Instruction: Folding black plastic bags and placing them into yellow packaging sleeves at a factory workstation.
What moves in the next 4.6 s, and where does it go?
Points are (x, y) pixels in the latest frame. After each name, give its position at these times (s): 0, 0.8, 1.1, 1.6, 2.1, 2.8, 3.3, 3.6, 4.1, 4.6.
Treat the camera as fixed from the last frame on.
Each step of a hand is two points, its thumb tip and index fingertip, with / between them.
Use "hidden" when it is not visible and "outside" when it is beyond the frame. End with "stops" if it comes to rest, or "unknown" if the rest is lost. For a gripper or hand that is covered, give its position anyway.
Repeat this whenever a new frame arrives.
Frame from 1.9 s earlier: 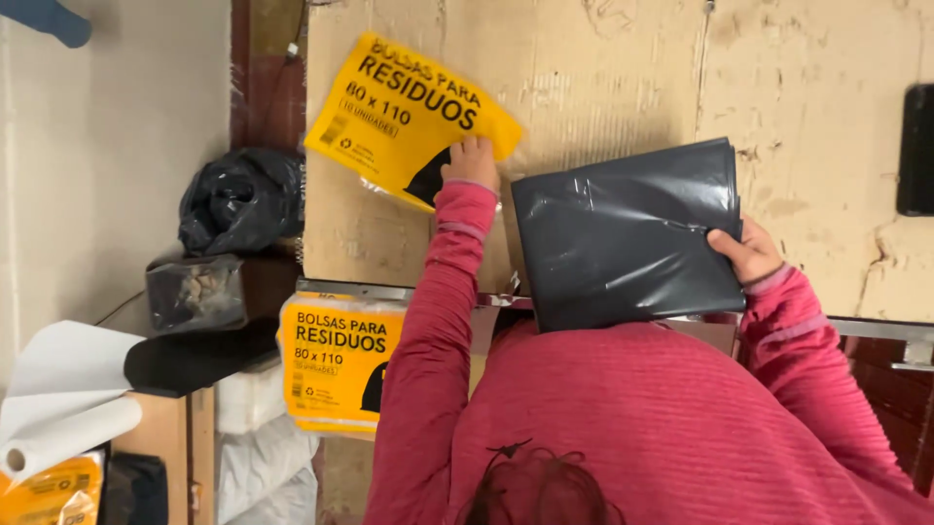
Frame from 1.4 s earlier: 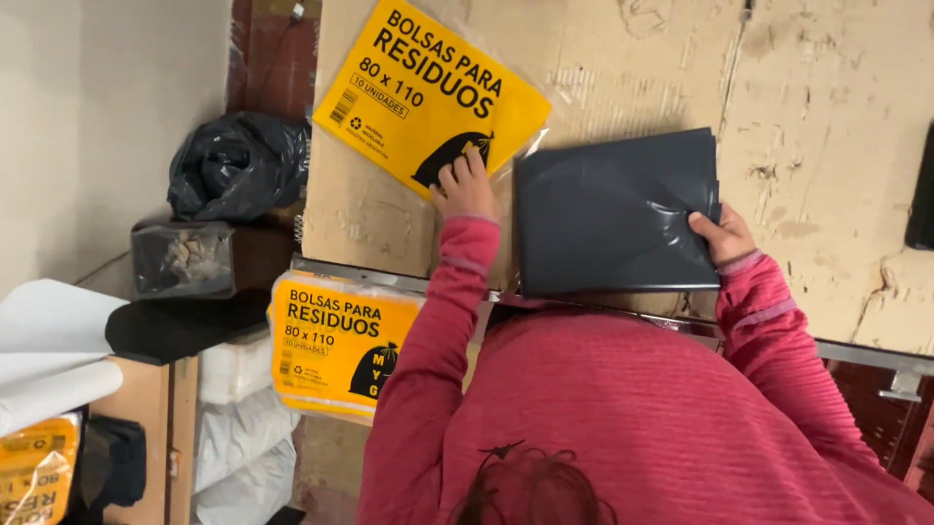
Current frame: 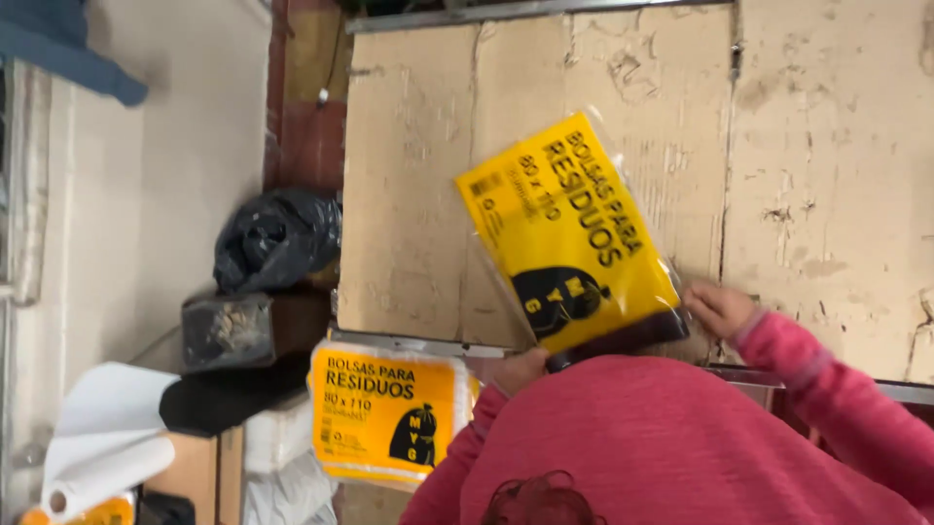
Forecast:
yellow printed packaging sleeve: (569, 238) (627, 199) (638, 225) outside outside hidden hidden hidden hidden hidden
left hand: (540, 355)/(538, 338) (582, 313)/(580, 305) (619, 338)/(618, 330) (651, 312)/(650, 313) (717, 316)/(711, 313) (620, 284)/(629, 276) (547, 250)/(554, 244) (548, 253)/(555, 247) (555, 250)/(558, 251) (557, 155)/(558, 156)
right hand: (679, 297)/(679, 303) (641, 299)/(620, 314) (631, 265)/(613, 280) outside outside (802, 296)/(805, 320) (729, 192)/(759, 171) (733, 193)/(761, 174) (735, 196)/(759, 174) (725, 199)/(752, 177)

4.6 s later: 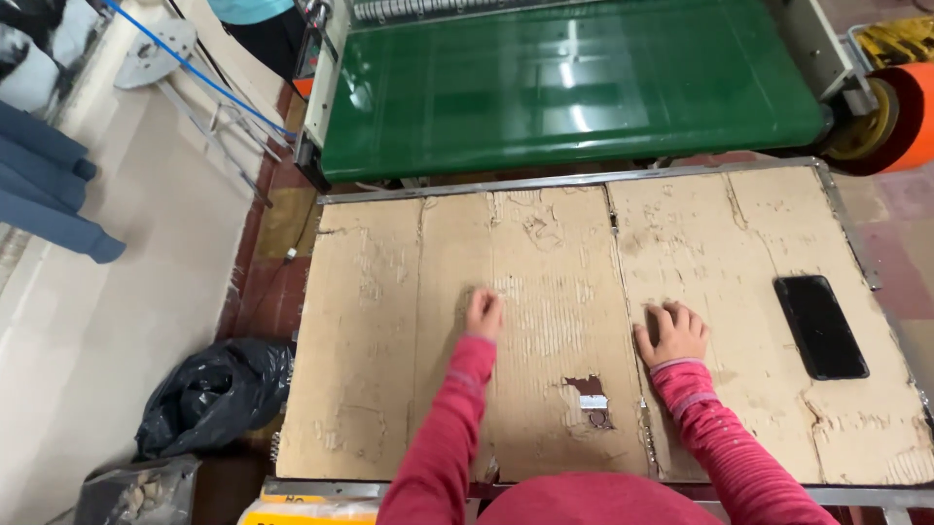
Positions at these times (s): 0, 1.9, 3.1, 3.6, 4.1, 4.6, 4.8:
black plastic bags: hidden (546, 323) (538, 306) (539, 331) (544, 327) (533, 276) (527, 272)
right hand: (636, 325)/(651, 307) (670, 481)/(673, 485) (690, 414)/(705, 406) (679, 414)/(696, 417) (701, 406)/(719, 409) (583, 351)/(583, 317) (552, 319)/(547, 284)

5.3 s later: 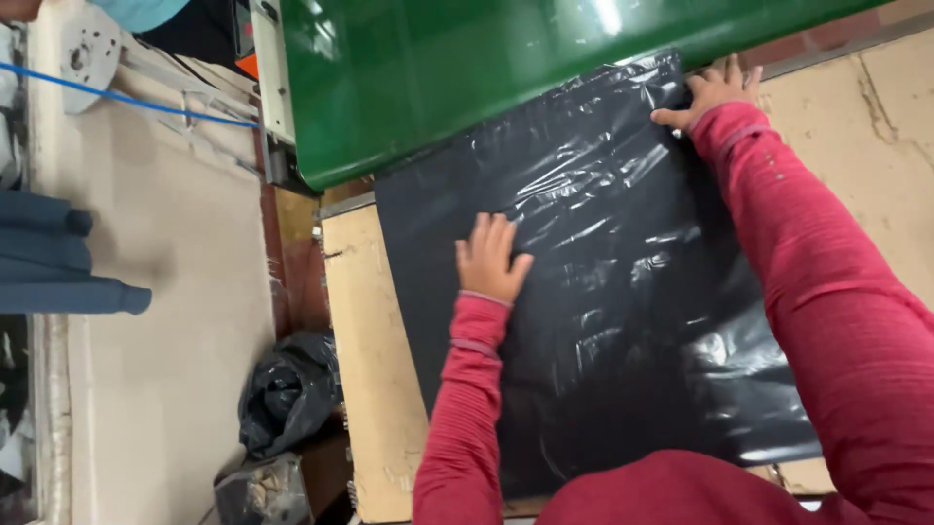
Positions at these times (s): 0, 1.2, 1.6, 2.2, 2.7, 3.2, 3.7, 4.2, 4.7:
black plastic bags: (591, 277) (600, 321) (615, 326) (634, 356) (648, 368) (634, 376) (634, 376) (662, 410) (694, 372)
left hand: (523, 257)/(506, 225) (489, 243)/(466, 205) (440, 269)/(428, 242) (448, 452)/(449, 444) (632, 442)/(608, 400) (601, 367)/(579, 328) (530, 470)/(535, 449) (576, 396)/(592, 419) (584, 394)/(578, 390)
right hand: (651, 115)/(693, 74) (611, 211)/(585, 174) (666, 189)/(662, 157) (779, 391)/(786, 394) (626, 460)/(619, 390) (586, 369)/(606, 314) (582, 484)/(576, 420) (658, 510)/(649, 502) (715, 481)/(719, 454)

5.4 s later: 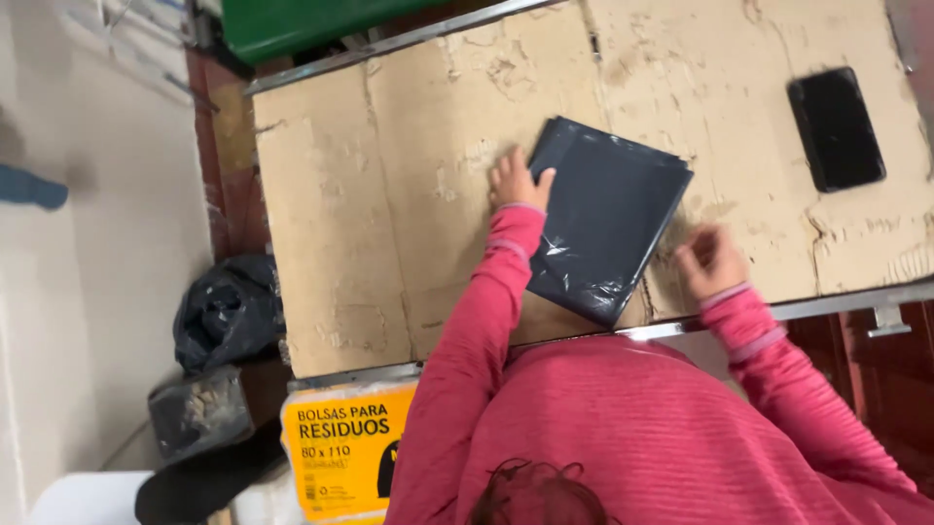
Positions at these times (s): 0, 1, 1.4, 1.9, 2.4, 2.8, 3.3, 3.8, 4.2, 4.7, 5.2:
black plastic bags: (603, 219) (544, 222) (550, 233) (544, 259) (625, 254) (583, 240) (543, 240) (507, 238) (485, 247) (560, 317) hidden
yellow printed packaging sleeve: (355, 449) (359, 449) (361, 456) (271, 359) (384, 160) (376, 173) (360, 186) (358, 166) (360, 160) (497, 224) (533, 142)
left hand: (548, 168)/(527, 152) (430, 446)/(421, 445) (387, 475)/(388, 467) (329, 310)/(329, 309) (467, 197)/(462, 187) (462, 213)/(448, 202) (426, 247)/(416, 241) (399, 263)/(395, 262) (396, 272)/(379, 248) (496, 350)/(496, 320) (497, 280)/(505, 258)
right hand: (670, 249)/(686, 230) (578, 203)/(585, 199) (584, 209)/(584, 183) (594, 241)/(592, 235) (685, 250)/(685, 238) (638, 230)/(638, 225) (591, 223)/(593, 217) (554, 289)/(563, 286) (481, 148)/(485, 146) (607, 274)/(609, 275) (632, 228)/(628, 242)

